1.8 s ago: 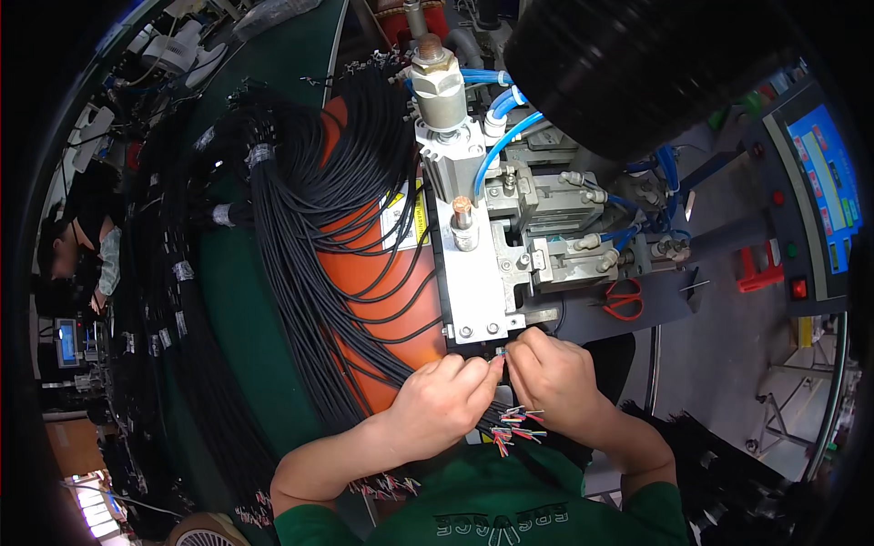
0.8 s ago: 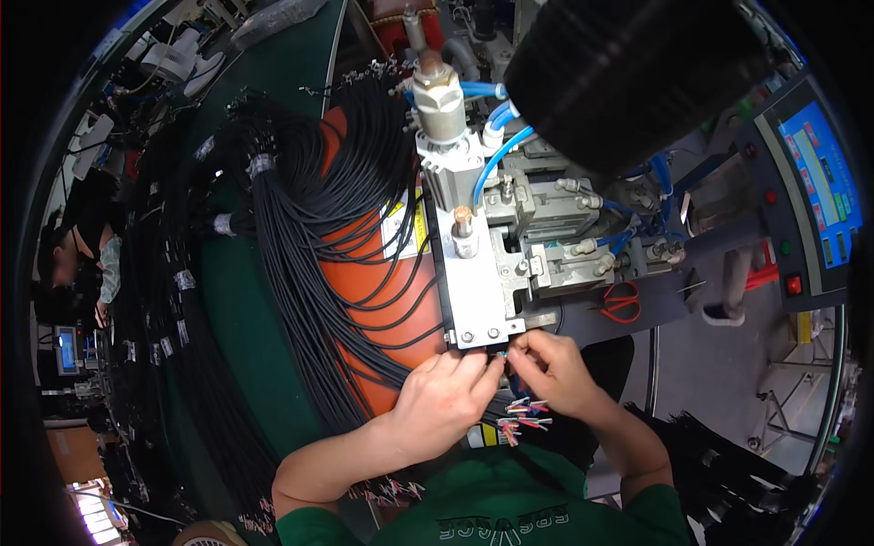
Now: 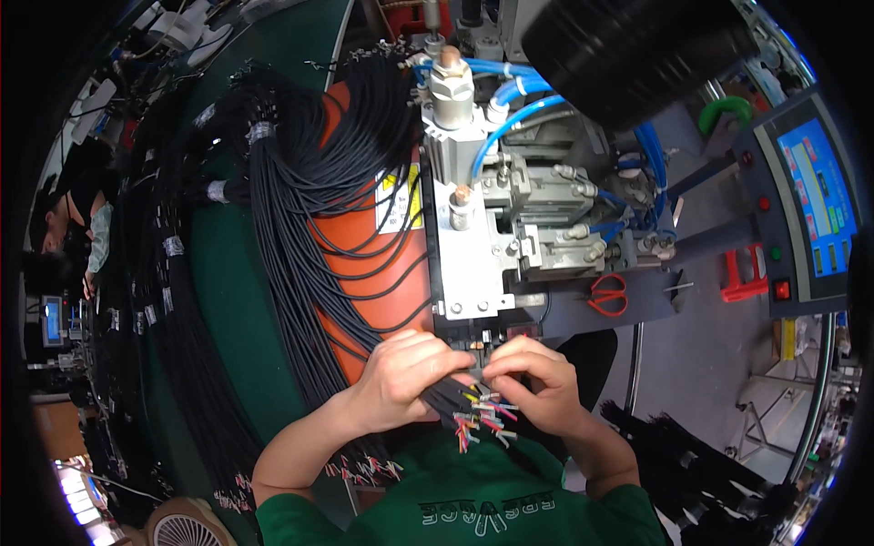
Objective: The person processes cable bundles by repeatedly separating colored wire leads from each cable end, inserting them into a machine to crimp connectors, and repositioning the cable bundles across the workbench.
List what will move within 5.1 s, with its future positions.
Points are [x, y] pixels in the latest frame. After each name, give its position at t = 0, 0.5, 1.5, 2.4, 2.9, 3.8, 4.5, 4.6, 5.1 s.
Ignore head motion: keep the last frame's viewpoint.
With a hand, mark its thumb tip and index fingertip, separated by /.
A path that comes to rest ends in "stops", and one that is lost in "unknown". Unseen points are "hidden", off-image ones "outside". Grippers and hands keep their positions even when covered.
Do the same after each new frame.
bunch of black cables with colored leads: [358, 332] [363, 331] [373, 338] [376, 335] [373, 342] [376, 348] [381, 348] [381, 345] [341, 329]
black cable with colored leads: [478, 367] [495, 348] [492, 348] [492, 359] [486, 348] [488, 340] [489, 339] [488, 337] [455, 330]
left hand: [466, 389]/[465, 364] [459, 380]/[482, 349] [480, 375]/[477, 359] [475, 385]/[471, 380] [479, 377]/[475, 367] [461, 380]/[490, 345] [470, 372]/[489, 342] [470, 373]/[489, 341] [432, 362]/[442, 333]
right hand: [491, 390]/[481, 368] [514, 356]/[497, 339] [510, 354]/[492, 338] [508, 363]/[495, 354] [496, 348]/[496, 343] [501, 350]/[503, 342] [502, 340]/[504, 330] [501, 343]/[504, 338] [508, 351]/[511, 335]

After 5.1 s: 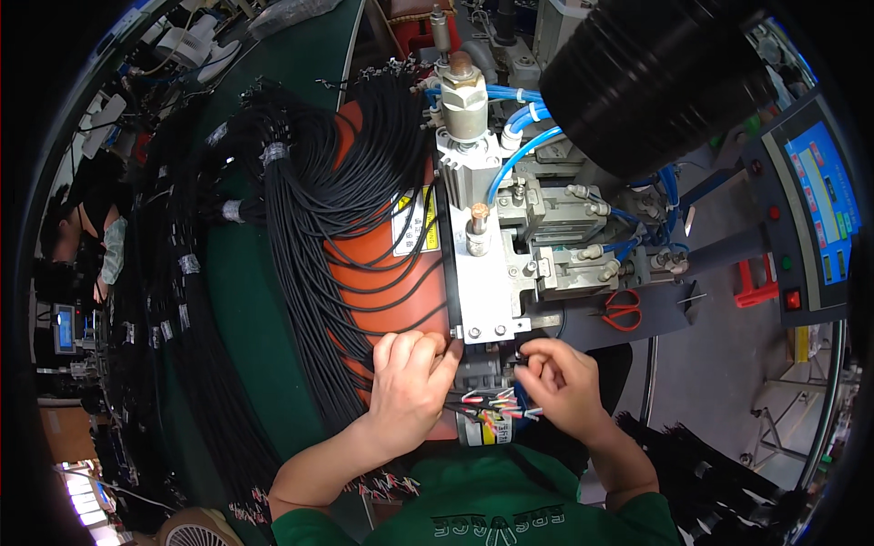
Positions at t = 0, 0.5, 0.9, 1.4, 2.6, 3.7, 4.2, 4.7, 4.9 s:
bunch of black cables with colored leads: [358, 347] [382, 356] [386, 353] [390, 357] [390, 366] [387, 363] [364, 351] [379, 361] [379, 360]
black cable with colored leads: hidden [499, 382] [505, 376] [512, 374] [511, 353] [504, 352] [475, 349] hidden hidden
left hand: [448, 379]/[459, 350] [484, 406]/[493, 378] [489, 405]/[498, 373] [480, 394]/[505, 369] [474, 397]/[501, 357] [477, 389]/[500, 358] [439, 393]/[463, 360] [479, 407]/[488, 373] [483, 394]/[491, 367]
right hand: [524, 367]/[527, 351] [517, 384]/[511, 370] [517, 378]/[512, 369] [511, 379]/[511, 362] [516, 365]/[522, 365] [518, 353]/[522, 346] [519, 356]/[523, 350] [514, 386]/[507, 358] [520, 377]/[508, 358]

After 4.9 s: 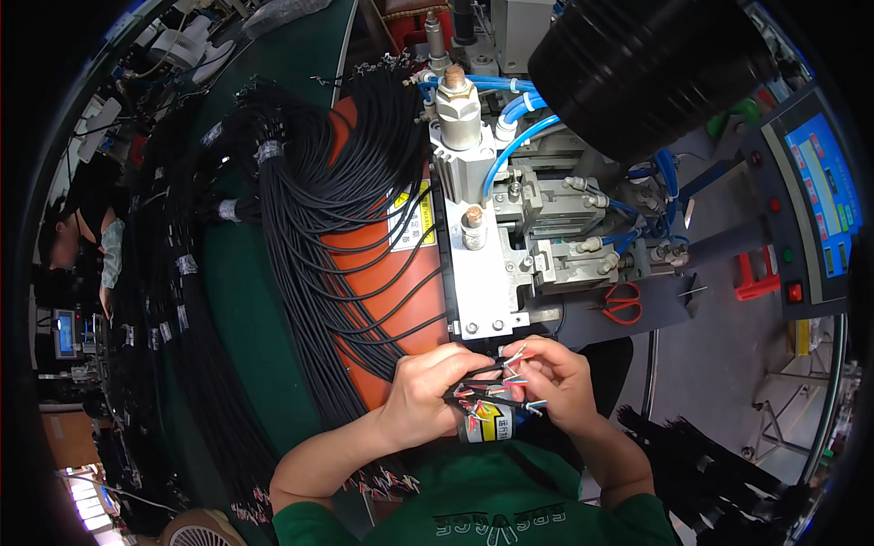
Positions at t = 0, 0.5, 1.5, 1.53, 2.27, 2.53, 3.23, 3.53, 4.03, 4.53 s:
black cable with colored leads: [497, 366] [508, 366] [506, 370] [506, 370] [501, 351] [505, 350] [502, 350] [501, 349] [472, 341] hidden
left hand: [483, 390]/[490, 363] [485, 396]/[498, 373] [484, 397]/[497, 378] [486, 394]/[498, 378] [476, 389]/[492, 354] [473, 397]/[500, 354] [484, 388]/[504, 354] [484, 384]/[500, 352] [443, 381]/[465, 351] [500, 387]/[496, 376]
right hand: [520, 373]/[507, 354] [510, 372]/[508, 356] [520, 364]/[513, 356] [520, 363]/[515, 354] [515, 361]/[522, 358] [516, 358]/[518, 352] [514, 360]/[517, 351] [517, 351]/[521, 344] [507, 391]/[498, 373] [510, 369]/[500, 350]

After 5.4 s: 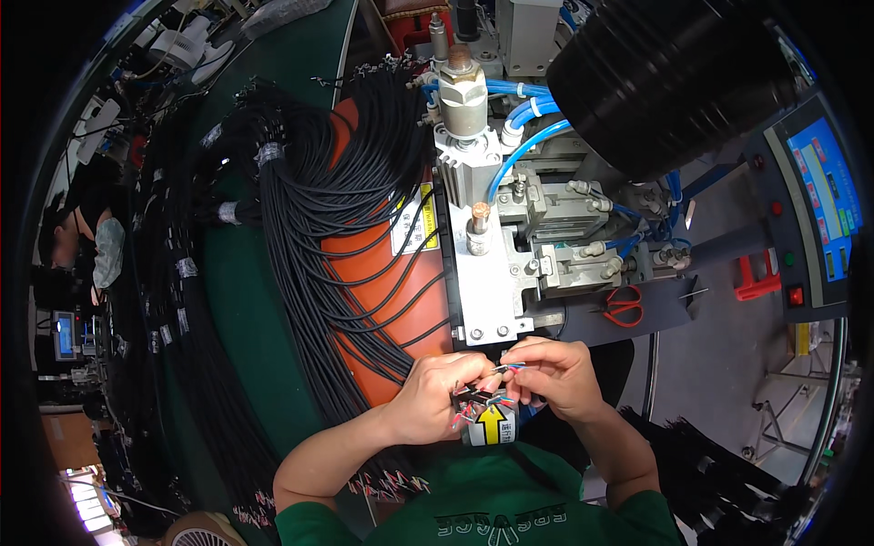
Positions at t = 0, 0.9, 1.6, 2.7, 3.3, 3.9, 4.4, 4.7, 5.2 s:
bunch of black cables with colored leads: [391, 363] [391, 366] [387, 369] [392, 369] [391, 369] [361, 356] [368, 357] [373, 362] [386, 366]
black cable with colored leads: [498, 370] [500, 372] [503, 357] [504, 355] [504, 355] [477, 352] hidden hidden hidden
left hand: [496, 396]/[489, 388] [478, 406]/[488, 387] [478, 398]/[493, 361] [483, 393]/[507, 357] [480, 394]/[508, 359] [439, 392]/[460, 360] [462, 399]/[479, 371] [482, 402]/[488, 367] [495, 386]/[488, 380]
right hand: [514, 379]/[500, 361] [516, 371]/[504, 363] [516, 368]/[524, 365] [516, 362]/[520, 348] [516, 354]/[519, 350] [510, 358]/[515, 363] [507, 385]/[504, 369] [534, 362]/[517, 355] [497, 390]/[499, 356]

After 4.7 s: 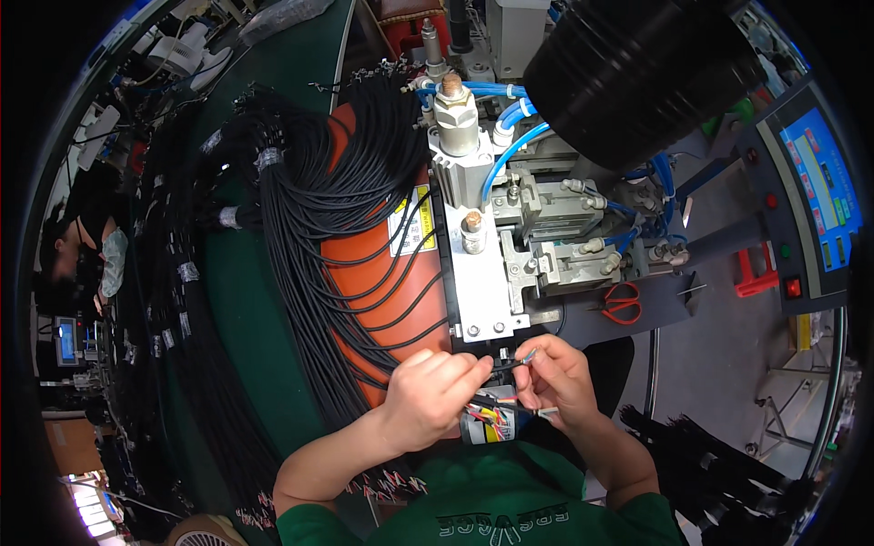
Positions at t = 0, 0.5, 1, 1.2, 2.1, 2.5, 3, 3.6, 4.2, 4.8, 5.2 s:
bunch of black cables with colored leads: [373, 362] [385, 365] [390, 367] [389, 369] [390, 371] [361, 361] [366, 367] [385, 368] [386, 367] [392, 374] [392, 373]
black cable with colored leads: [503, 366] [493, 369] [499, 369] [501, 365] [502, 354] [475, 350] hidden hidden hidden hidden hidden
black cable with colored leads: hidden hidden hidden hidden hidden hidden [481, 373] [491, 363] [492, 365] [504, 354] [502, 351]
left hand: [481, 400]/[487, 364] [494, 384]/[486, 378] [491, 405]/[489, 385] [486, 396]/[492, 374] [483, 391]/[501, 359] [449, 387]/[462, 362] [472, 392]/[466, 375] [488, 388]/[482, 384] [484, 388]/[483, 391] [483, 395]/[503, 362] [486, 388]/[498, 358]
right hand: [533, 359]/[516, 352] [496, 388]/[497, 353] [513, 368]/[503, 359] [512, 367]/[519, 365] [512, 360]/[517, 356] [512, 354]/[518, 351] [511, 384]/[496, 359] [500, 386]/[498, 350] [509, 368]/[500, 356] [515, 362]/[520, 358] [517, 362]/[520, 353]

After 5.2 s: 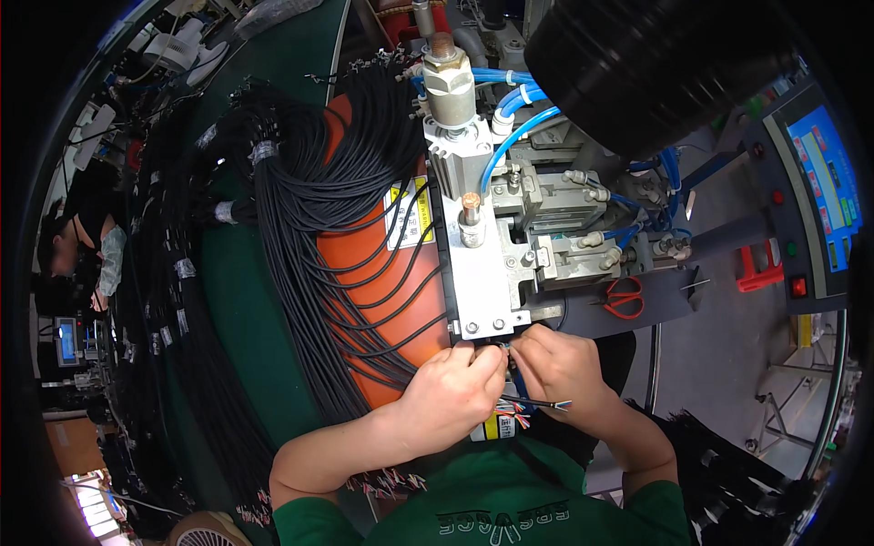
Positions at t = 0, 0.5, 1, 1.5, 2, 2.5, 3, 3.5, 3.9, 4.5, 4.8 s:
bunch of black cables with colored leads: [391, 370] [389, 369] [358, 366] [381, 372] stops
black cable with colored leads: [503, 347] [501, 348] [473, 344] hidden hidden hidden hidden hidden hidden hidden hidden
black cable with colored leads: hidden hidden hidden [509, 380] [501, 364] [501, 366] [500, 367] [504, 351] [505, 353] [501, 363] [502, 362]
left hand: [486, 385]/[499, 354] [487, 385]/[495, 360] [443, 386]/[457, 357] [494, 395]/[502, 373] [497, 377]/[490, 383] [496, 380]/[487, 394] [491, 395]/[488, 397] [475, 393]/[499, 355] [476, 396]/[500, 359] [495, 384]/[491, 380] [491, 389]/[487, 381]
right hand: [518, 358]/[521, 348] [514, 351]/[516, 344] [519, 359]/[521, 353] [530, 384]/[517, 372] [509, 386]/[505, 350] [516, 368]/[503, 358] [511, 370]/[513, 364] [518, 361]/[523, 349] [521, 368]/[525, 360] [516, 373]/[517, 358] [516, 369]/[515, 358]

